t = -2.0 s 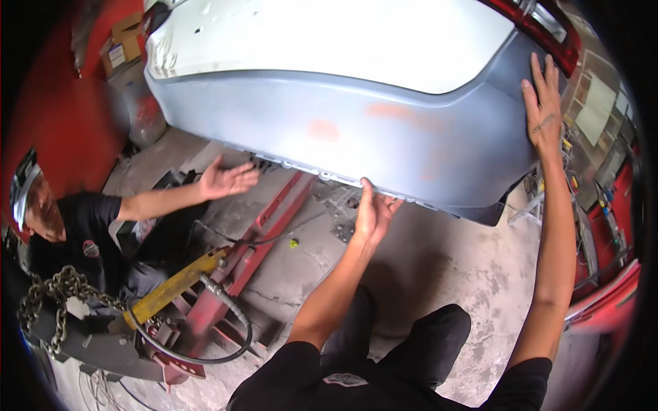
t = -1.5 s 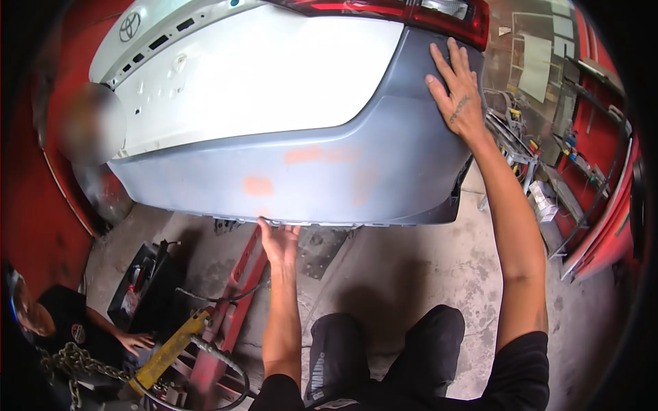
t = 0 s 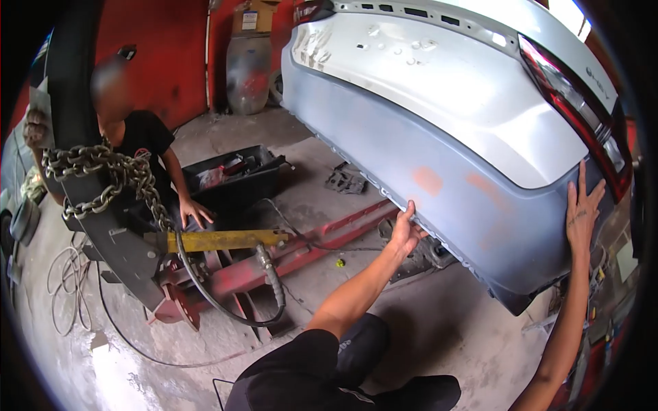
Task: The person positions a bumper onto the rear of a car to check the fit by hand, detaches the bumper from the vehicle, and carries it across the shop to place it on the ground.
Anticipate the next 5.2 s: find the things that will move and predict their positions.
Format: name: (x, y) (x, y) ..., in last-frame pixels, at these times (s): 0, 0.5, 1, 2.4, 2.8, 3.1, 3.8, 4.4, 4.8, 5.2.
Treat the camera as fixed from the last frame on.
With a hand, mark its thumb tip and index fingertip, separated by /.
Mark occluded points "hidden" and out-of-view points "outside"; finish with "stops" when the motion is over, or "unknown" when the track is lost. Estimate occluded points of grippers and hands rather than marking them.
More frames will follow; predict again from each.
gray primed rear bumper: (427, 164) (428, 164) (429, 165) (473, 202) (481, 207) (488, 208) (527, 236) (533, 244) stops
left hand: (410, 197)/(417, 199) (404, 191)/(415, 195) (403, 193)/(412, 198) (403, 192)/(411, 201) (411, 194)/(419, 202) (423, 209)/(430, 209) (469, 246)/(468, 247) (480, 248)/(472, 249) (475, 247)/(469, 250) (477, 245)/(466, 249)
right hand: (573, 181)/(584, 161) (574, 180)/(583, 159) (574, 180)/(584, 160) (572, 188)/(589, 170) (575, 197)/(591, 180) (573, 220)/(590, 204) (573, 262)/(598, 252) stops

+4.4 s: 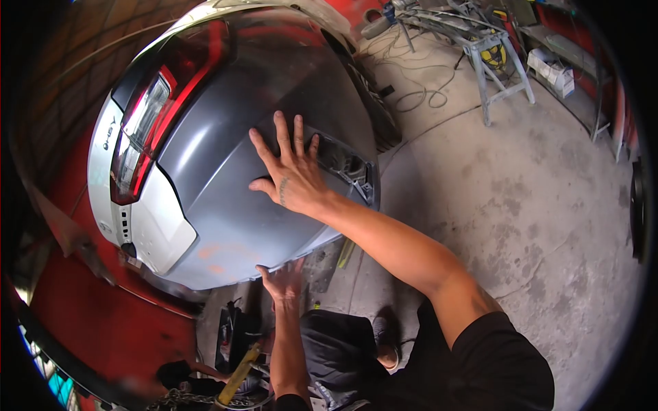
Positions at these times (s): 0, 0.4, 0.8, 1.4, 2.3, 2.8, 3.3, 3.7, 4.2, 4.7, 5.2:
gray primed rear bumper: (236, 234) (237, 235) (237, 236) (243, 231) (288, 263) (328, 270) (318, 277) (249, 273) (205, 269) (205, 268) (212, 273)
left hand: (254, 264)/(275, 250) (256, 263)/(277, 252) (253, 263)/(276, 253) (251, 265)/(274, 250) (251, 262)/(268, 246) (252, 268)/(264, 254) (257, 267)/(267, 252) (241, 277)/(264, 272) (208, 276)/(225, 277) outside (214, 379)/(227, 381)
right hand: (255, 182)/(255, 130) (255, 183)/(254, 131) (253, 183)/(253, 131) (250, 182)/(250, 131) (254, 175)/(265, 132) (210, 248)/(232, 223) (170, 227)/(183, 214) (168, 221)/(177, 212) (167, 218)/(177, 213) (165, 222)/(171, 216) (206, 261)/(200, 240)

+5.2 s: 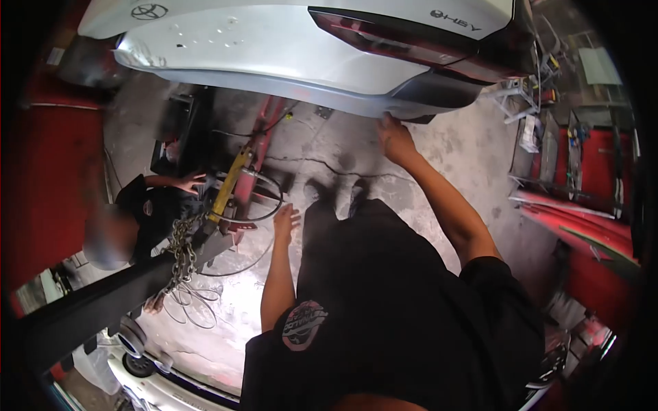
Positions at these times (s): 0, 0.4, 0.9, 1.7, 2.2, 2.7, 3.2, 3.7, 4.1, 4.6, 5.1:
left hand: (290, 203)/(292, 202) (271, 206)/(274, 205) (269, 192)/(274, 191) (301, 309)/(302, 305) (275, 355)/(276, 350) (221, 352)/(225, 348) (144, 317)/(148, 315) (98, 259)/(100, 257) (84, 211)/(86, 209) (81, 152)/(84, 148) (94, 60)/(101, 54)
right hand: (380, 131)/(378, 110) (389, 133)/(391, 121) (329, 185)/(325, 175) (302, 229)/(298, 228) (235, 326)/(235, 324) (186, 314)/(187, 312) (123, 281)/(124, 277) (112, 234)/(114, 232) (104, 189)/(107, 189) (104, 148)/(107, 144) (110, 128)/(115, 127)

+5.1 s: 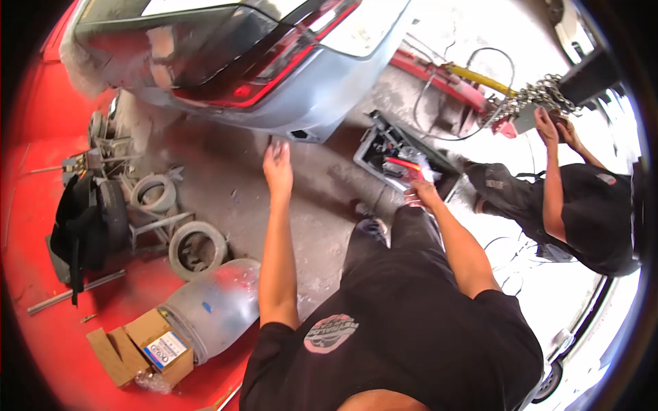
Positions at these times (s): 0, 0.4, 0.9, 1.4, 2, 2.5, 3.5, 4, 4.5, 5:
gray primed rear bumper: (339, 87) (339, 87) (345, 91) (340, 88) (340, 88) (344, 85) (353, 82) (365, 71) (354, 81) (346, 83)
left hand: (284, 142)/(276, 139) (263, 108)/(261, 115) (258, 112)/(257, 118) (254, 114)/(238, 108) (258, 105)/(261, 115) (255, 108)/(258, 116) (260, 111)/(261, 115) (263, 108)/(268, 113) (265, 106)/(267, 110) (264, 101)/(265, 104)
right hand: (412, 179)/(408, 180) (385, 122)/(380, 128) (376, 81)/(368, 88) (384, 72)/(370, 72) (383, 74)/(373, 77) (386, 72)/(375, 76) (389, 70)/(382, 74) unknown

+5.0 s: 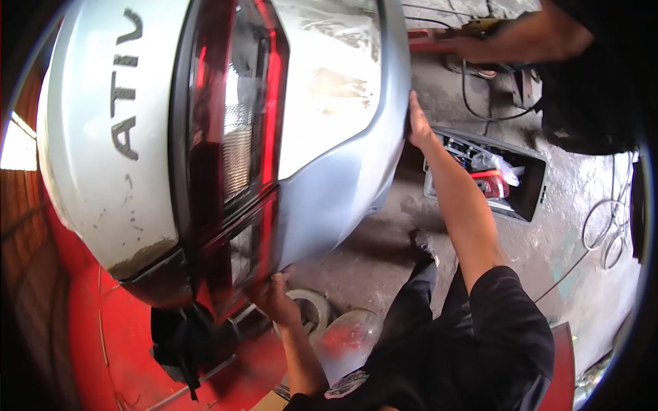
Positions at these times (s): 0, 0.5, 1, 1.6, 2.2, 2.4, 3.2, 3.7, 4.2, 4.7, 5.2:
gray primed rear bumper: (370, 154) (369, 149) (364, 167) (365, 163) (375, 162) (380, 165) (380, 207) (387, 201) (399, 199) (393, 197) (390, 195)
left hand: (273, 268)/(279, 261) (274, 271)/(275, 265) (273, 267)/(284, 273) (273, 267)/(284, 265) (273, 267)/(276, 258) (280, 268)/(297, 264) (170, 281)/(105, 271) (147, 278)/(99, 267) (145, 278)/(97, 265) (142, 276)/(99, 272) (140, 278)/(100, 273)
right hand: (412, 89)/(396, 96) (408, 97)/(394, 99) (342, 251)/(333, 218) (314, 259)/(300, 219) (322, 232)/(307, 190) (324, 230)/(307, 188) (315, 242)/(312, 202) (302, 238)/(306, 192) (308, 229)/(304, 187) (311, 234)/(308, 197) (308, 239)/(308, 191)

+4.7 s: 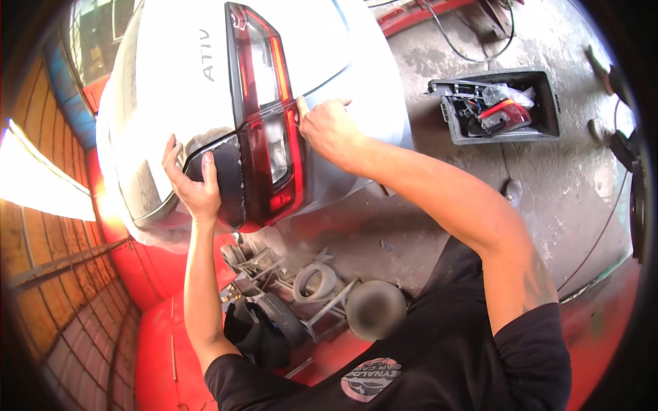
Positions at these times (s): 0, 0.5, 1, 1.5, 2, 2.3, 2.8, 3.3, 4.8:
right hand: (320, 127)/(311, 104) (322, 138)/(311, 101) (326, 141)/(311, 101) (324, 147)/(311, 100) (341, 172)/(326, 126) (344, 179)/(333, 132) (348, 182)/(334, 136) (342, 175)/(330, 132) (319, 146)/(307, 94)

